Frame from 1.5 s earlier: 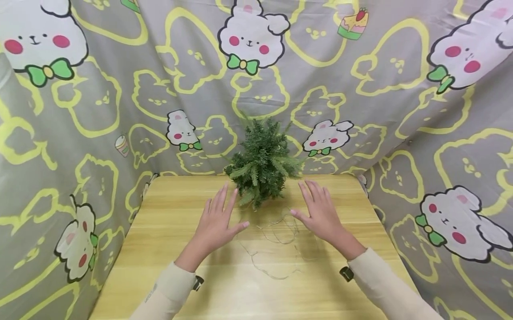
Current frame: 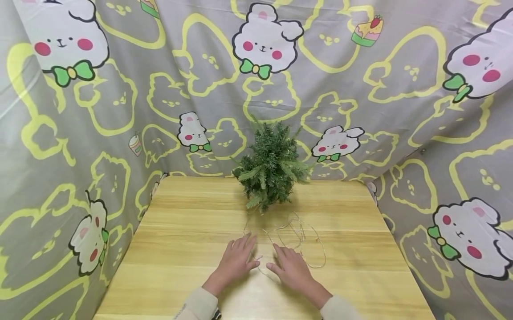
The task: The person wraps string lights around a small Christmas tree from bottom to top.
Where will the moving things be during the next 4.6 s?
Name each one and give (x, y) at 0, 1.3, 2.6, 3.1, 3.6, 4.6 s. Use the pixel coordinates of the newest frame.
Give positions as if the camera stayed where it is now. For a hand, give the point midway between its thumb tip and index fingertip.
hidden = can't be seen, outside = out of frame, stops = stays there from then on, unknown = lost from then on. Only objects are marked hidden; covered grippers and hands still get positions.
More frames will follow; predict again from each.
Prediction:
thin wire string lights: (290, 244) (289, 246) (279, 241) (278, 237) (276, 233) (283, 228)
left hand: (257, 251) (259, 266) (245, 244) (235, 232) (230, 214) (230, 183)
right hand: (272, 257) (273, 266) (284, 247) (286, 242) (282, 234) (286, 219)

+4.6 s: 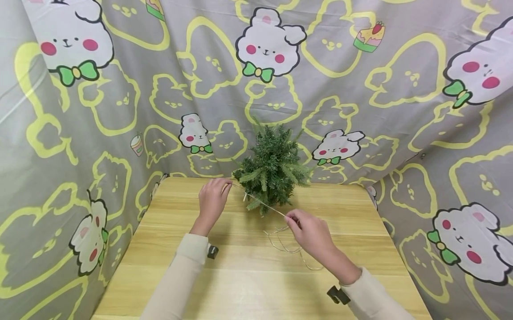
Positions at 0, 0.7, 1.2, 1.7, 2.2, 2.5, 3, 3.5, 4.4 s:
thin wire string lights: (285, 229) (297, 231) (300, 229) (301, 229) (300, 229) (300, 229) (301, 231) (302, 230) (309, 230)
left hand: (232, 184) (241, 184) (248, 186) (252, 187) (249, 189) (260, 198) (291, 206) (304, 203) (304, 204)
right hand: (287, 221) (307, 203) (320, 192) (324, 190) (323, 192) (322, 194) (314, 208) (309, 207) (328, 209)

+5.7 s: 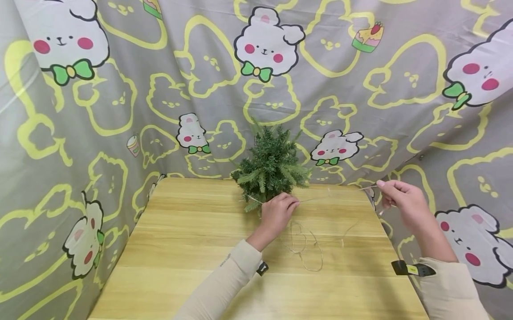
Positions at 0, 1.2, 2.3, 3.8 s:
thin wire string lights: (313, 231) (318, 227) (321, 221) (319, 220)
left hand: (301, 204) (299, 201) (329, 172) (341, 149)
right hand: (385, 194) (417, 171) (369, 155) (343, 155)

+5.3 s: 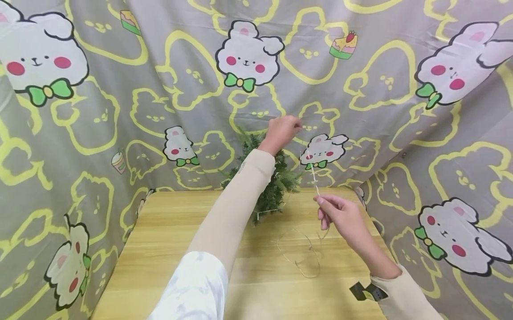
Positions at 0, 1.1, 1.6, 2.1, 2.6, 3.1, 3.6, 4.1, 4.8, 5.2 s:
thin wire string lights: (316, 190) (307, 200) (307, 194) (307, 188) (300, 188) (300, 186) (302, 185) (298, 179) (294, 178) (286, 178)
left hand: (301, 130) (279, 124) (274, 132) (283, 125) (295, 147) (299, 179) (297, 154) (298, 130) (296, 120) (275, 115)
right hand: (316, 201) (304, 210) (305, 201) (305, 195) (307, 190) (304, 189) (299, 193) (293, 195) (288, 197) (285, 204)

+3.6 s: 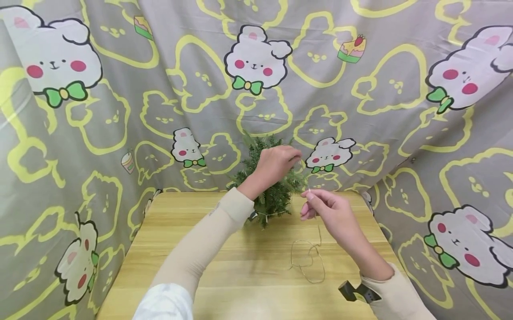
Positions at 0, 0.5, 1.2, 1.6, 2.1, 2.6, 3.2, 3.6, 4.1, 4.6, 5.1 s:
thin wire string lights: (308, 188) (304, 182) (300, 181) (292, 181) (281, 179) (269, 179) (254, 190) (252, 197) (251, 208) (263, 217) (271, 204)
left hand: (303, 157) (305, 133) (303, 123) (282, 118) (262, 112) (243, 112) (218, 129) (209, 144) (202, 154) (216, 181) (227, 190)
right hand: (305, 197) (299, 198) (294, 200) (291, 207) (285, 215) (279, 221) (273, 232) (278, 238) (290, 240) (310, 235) (345, 222)

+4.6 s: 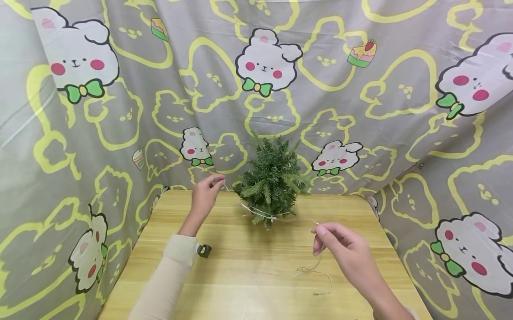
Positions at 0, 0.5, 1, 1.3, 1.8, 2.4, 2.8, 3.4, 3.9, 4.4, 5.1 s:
thin wire string lights: (270, 216) (278, 203) (281, 200) (284, 202) (284, 202) (287, 205) (289, 205) (303, 193) (325, 178) (332, 180) (339, 189)
left hand: (224, 179) (235, 189) (242, 190) (242, 188) (242, 186) (309, 175) (315, 183) (324, 182) (325, 171) (323, 148) (326, 155)
right hand: (317, 234) (352, 222) (360, 210) (357, 205) (351, 199) (326, 186) (321, 187) (326, 182) (330, 187) (335, 199) (339, 203)

